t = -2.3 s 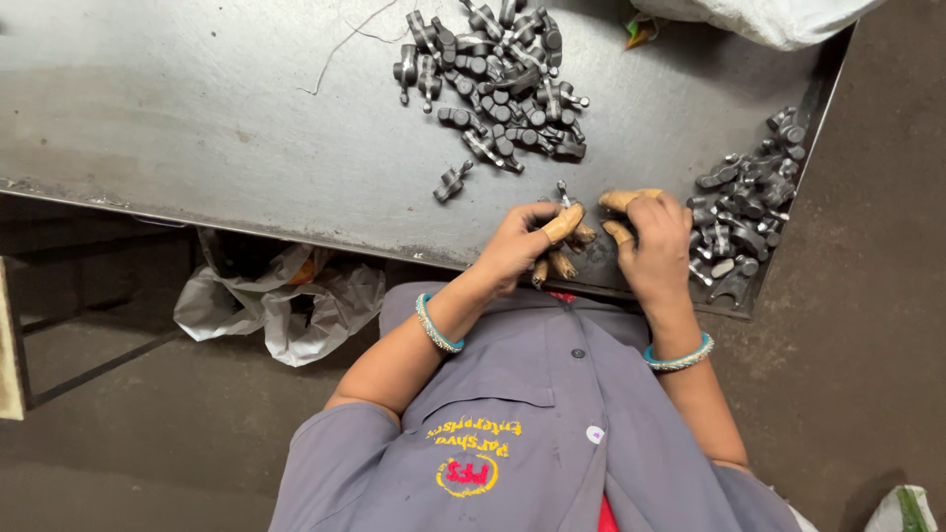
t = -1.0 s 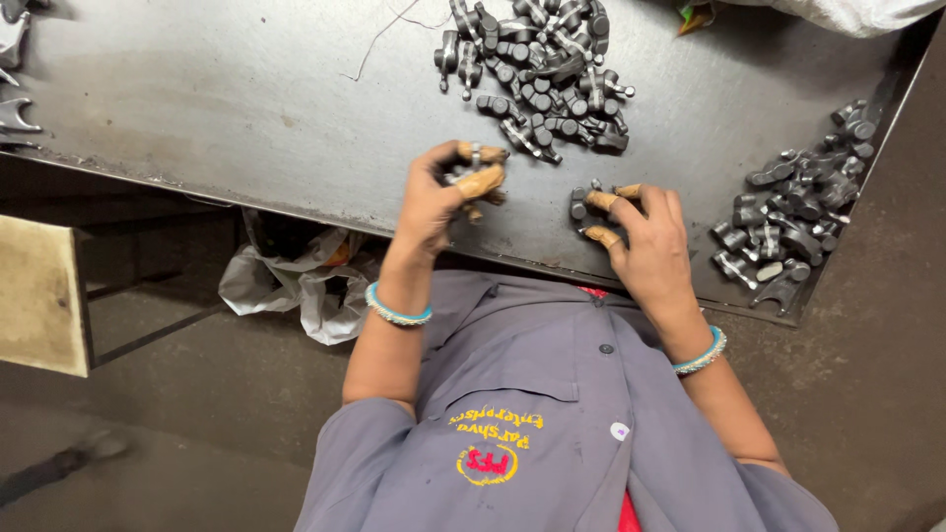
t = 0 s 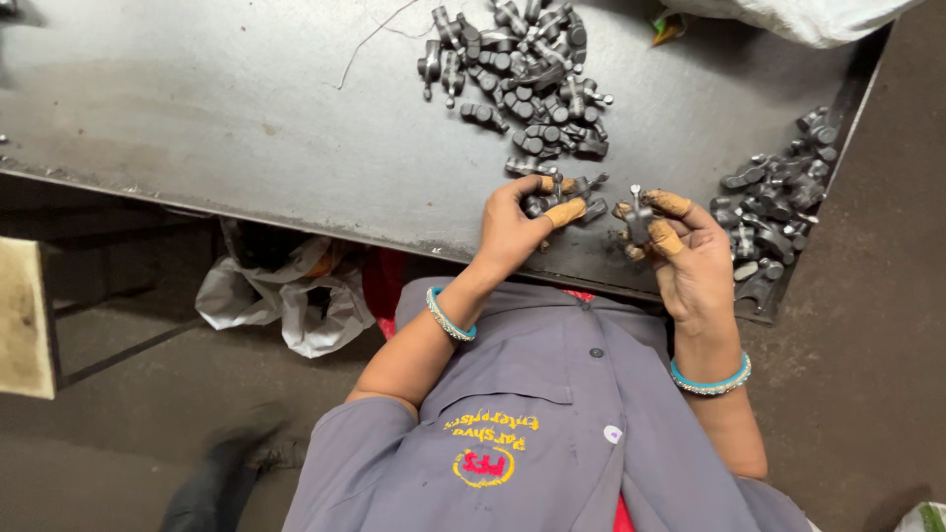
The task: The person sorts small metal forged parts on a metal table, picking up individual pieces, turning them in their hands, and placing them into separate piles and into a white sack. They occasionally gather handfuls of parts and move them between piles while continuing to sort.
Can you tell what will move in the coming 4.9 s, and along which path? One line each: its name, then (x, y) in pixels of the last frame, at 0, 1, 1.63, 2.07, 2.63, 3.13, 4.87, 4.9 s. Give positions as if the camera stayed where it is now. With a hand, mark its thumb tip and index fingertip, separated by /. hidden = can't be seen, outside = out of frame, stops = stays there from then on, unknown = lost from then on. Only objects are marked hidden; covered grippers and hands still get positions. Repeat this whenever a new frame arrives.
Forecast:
handful of forged rocker arms: (538, 205) (505, 200) (536, 225) (554, 239) hidden hidden hidden hidden
small forged rocker arm: (529, 167) (530, 176) (552, 197) (545, 188) stops
small forged rocker arm: (591, 211) (604, 231) (637, 218) (583, 214) hidden hidden hidden hidden
left hand: (572, 209)/(559, 193) (529, 204)/(517, 170) (563, 217)/(565, 194) (569, 182)/(594, 191) unknown
right hand: (655, 221)/(654, 199) (592, 249)/(614, 226) (655, 217)/(646, 203) (593, 237)/(603, 217) (573, 220)/(574, 187) (586, 222)/(590, 201) (655, 241)/(681, 215) (654, 240)/(682, 214)

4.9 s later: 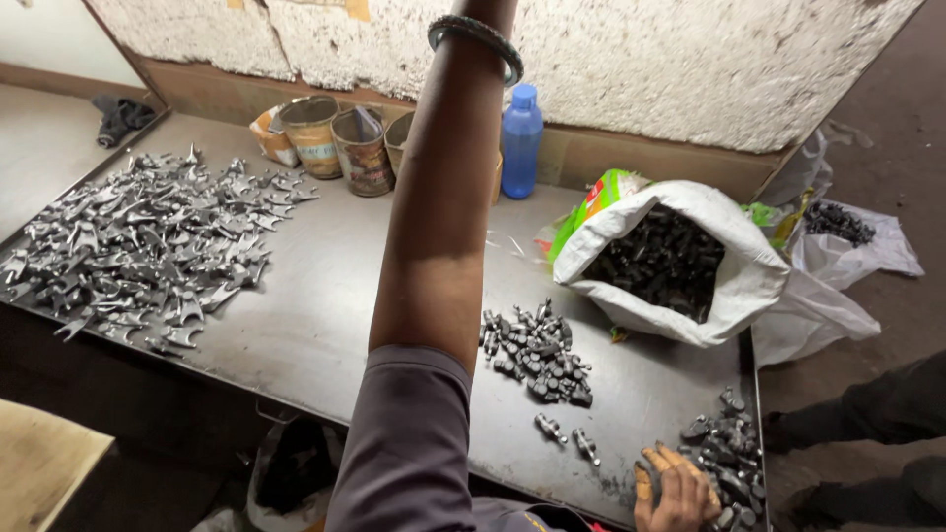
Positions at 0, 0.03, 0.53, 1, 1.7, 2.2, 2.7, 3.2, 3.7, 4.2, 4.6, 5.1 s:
heap of forged rocker arms: (535, 355) (535, 355) (535, 355) (535, 355) (535, 355) (535, 355) (522, 332) (533, 340) (554, 359) (556, 365) (557, 341) (557, 341)
right hand: (635, 460)/(649, 439) (634, 459)/(649, 438) (646, 417)/(662, 398) (635, 461)/(644, 448) (631, 469)/(644, 459) (631, 464)/(641, 451) (563, 396)/(575, 365) (567, 397)/(567, 373) (608, 430)/(611, 417) (586, 415)/(597, 397) (606, 439)/(611, 427) (593, 444)/(601, 419)

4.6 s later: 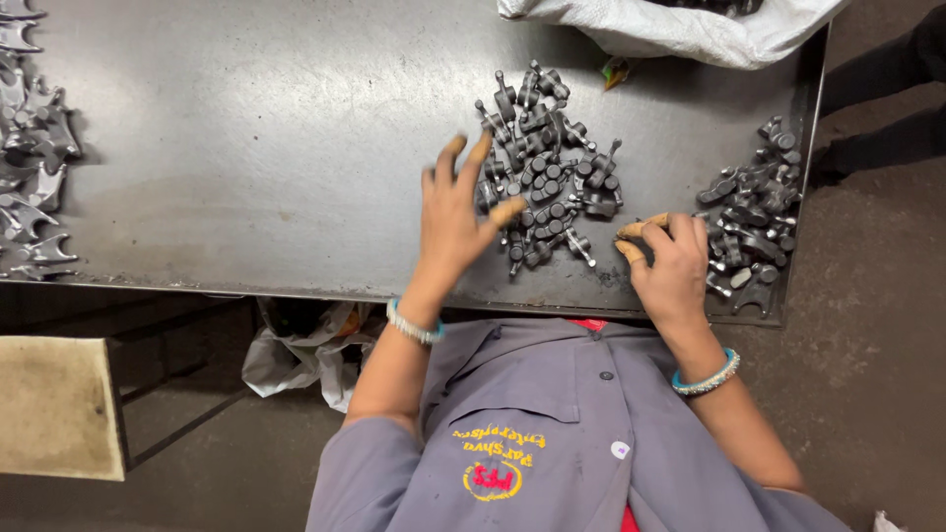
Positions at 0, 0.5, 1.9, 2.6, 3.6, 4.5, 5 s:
small forged rocker arm: (639, 236) (618, 236) (563, 252) hidden hidden hidden hidden
small forged rocker arm: hidden hidden hidden (600, 245) (530, 244) hidden hidden
small forged rocker arm: hidden hidden hidden hidden (616, 179) (635, 220) (564, 236)
left hand: (530, 206)/(487, 133) (542, 252)/(504, 169) (529, 211)/(564, 228) (520, 209)/(528, 196) (563, 245)/(559, 214) (572, 227)/(580, 217) (527, 197)/(579, 213)
right hand: (620, 243)/(626, 229) (605, 252)/(613, 223) (595, 256)/(603, 240) (608, 257)/(623, 238) (587, 197)/(608, 166) (658, 216)/(645, 207) (611, 234)/(633, 198)

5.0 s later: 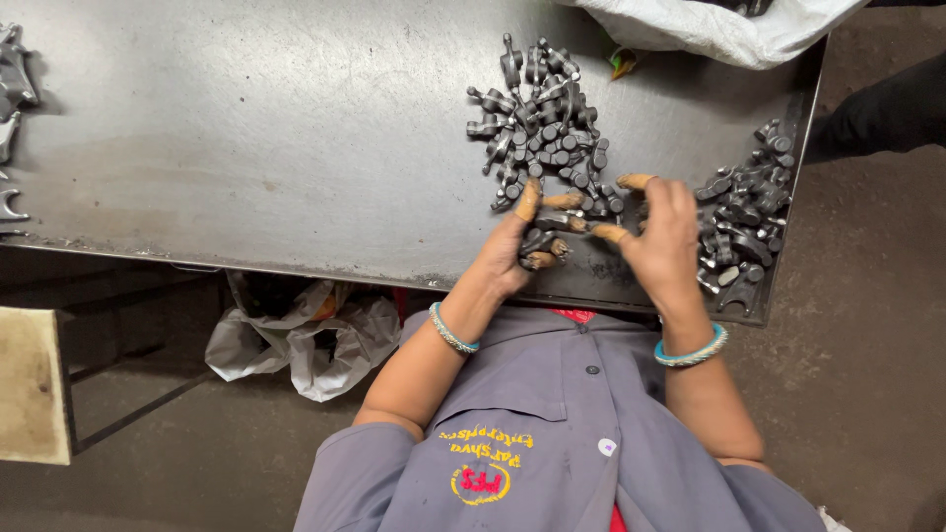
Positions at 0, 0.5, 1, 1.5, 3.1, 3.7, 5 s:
small forged rocker arm: (562, 223) (539, 223) (573, 236) hidden hidden hidden hidden
small forged rocker arm: (609, 202) (620, 219) (619, 220) hidden hidden hidden hidden
handful of forged rocker arms: (537, 245) (519, 242) (550, 255) (528, 222) hidden hidden hidden
small forged rocker arm: hidden hidden hidden hidden (619, 226) (600, 210) hidden
left hand: (528, 181)/(578, 201) (510, 185)/(556, 201) (553, 204)/(587, 214) (513, 179)/(550, 172) unknown
right hand: (609, 224)/(634, 188) (637, 229)/(638, 206) (640, 226)/(622, 218) (584, 223)/(570, 186) (604, 232)/(607, 216) (623, 216)/(620, 190) (616, 244)/(611, 220)

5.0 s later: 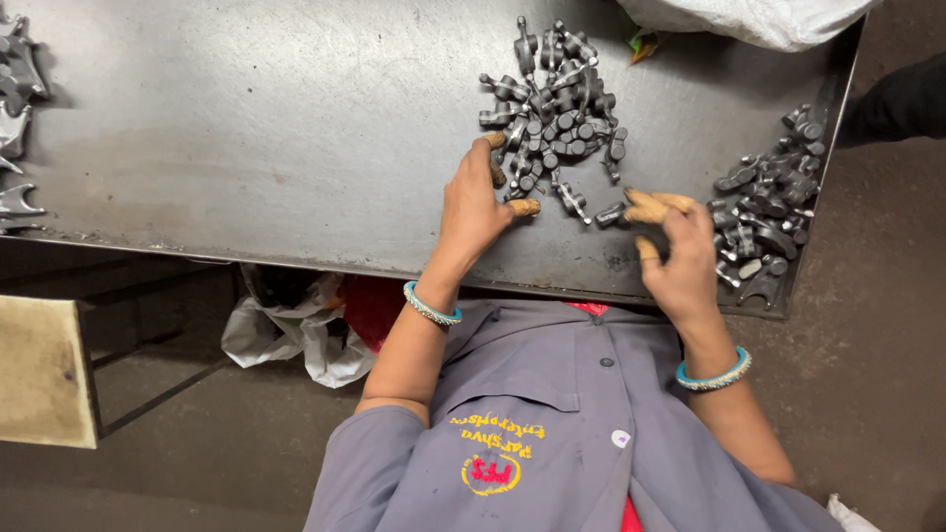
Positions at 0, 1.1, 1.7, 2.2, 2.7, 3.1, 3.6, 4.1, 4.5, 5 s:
heap of forged rocker arms: (554, 109) (554, 109) (554, 109) (554, 109) (554, 109) (554, 109) (554, 109) (554, 109) (580, 103) (591, 126)
small forged rocker arm: (612, 214) (522, 220) hidden hidden hidden hidden hidden hidden hidden hidden
small forged rocker arm: (572, 202) (582, 208) (560, 226) hidden hidden hidden hidden hidden hidden hidden
handful of forged rocker arms: hidden hidden (537, 238) (482, 214) (505, 223) (536, 233) (567, 215) hidden hidden hidden
small forged rocker arm: hidden hidden hidden (593, 225) (601, 235) (635, 225) (599, 193) hidden hidden hidden
small forged rocker arm: hidden hidden hidden hidden hidden hidden hidden (597, 193) (615, 221) (638, 226)
left hand: (539, 206)/(497, 142) (521, 189)/(530, 194) (536, 185)/(563, 204) (511, 181)/(506, 148) (537, 212)/(521, 164) (565, 224)/(563, 191) (586, 168)/(598, 170) unknown
right hand: (641, 239)/(635, 214) (573, 221)/(585, 198) (585, 203)/(579, 184) (583, 237)/(596, 210) (595, 248)/(608, 222) (651, 225)/(640, 209) (627, 205)/(627, 182) (598, 212)/(596, 194) (601, 238)/(622, 202) (659, 222)/(644, 215)

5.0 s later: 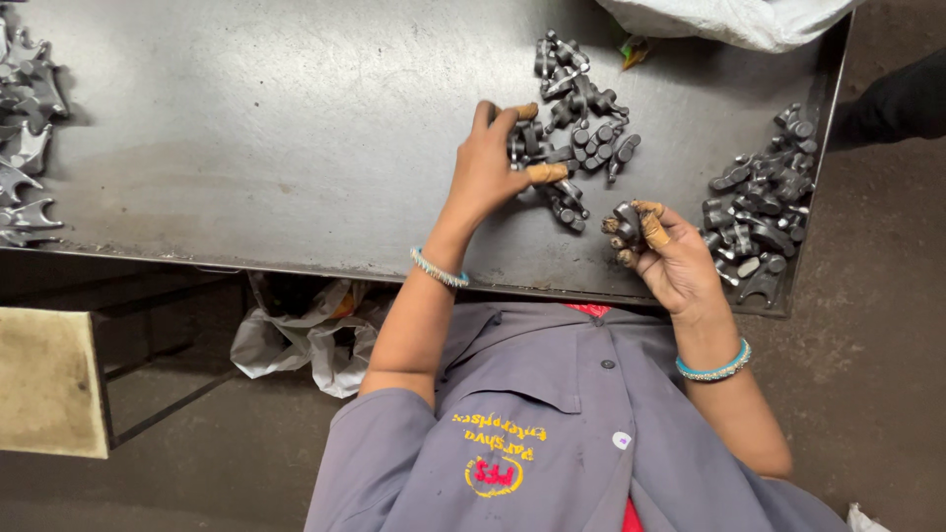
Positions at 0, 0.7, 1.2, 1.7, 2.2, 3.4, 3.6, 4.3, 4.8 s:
small forged rocker arm: hidden (587, 202) (618, 222) (575, 218) hidden hidden hidden hidden hidden
small forged rocker arm: hidden hidden (569, 221) (578, 222) (588, 223) hidden hidden hidden hidden
small forged rocker arm: hidden hidden hidden hidden hidden (584, 209) (614, 222) hidden hidden
handful of forged rocker arms: hidden hidden hidden (508, 217) (512, 224) (502, 224) (508, 227) (534, 235) (516, 233)
small forged rocker arm: hidden hidden hidden hidden hidden hidden hidden (595, 175) (587, 195)
left hand: (566, 176)/(531, 110) (531, 195)/(536, 190) (537, 203)/(502, 175) (523, 203)/(523, 196) (517, 192)/(524, 190) (526, 217)/(522, 189) (532, 219)/(526, 189) (539, 197)/(559, 195) (532, 214)/(523, 185)
right hand: (649, 218)/(635, 212) (587, 215)/(567, 196) (609, 240)/(620, 212) (598, 225)/(595, 206) (576, 232)/(583, 211) (587, 222)/(600, 197) (629, 228)/(622, 209) (583, 191)/(577, 160) (581, 208)/(599, 182)

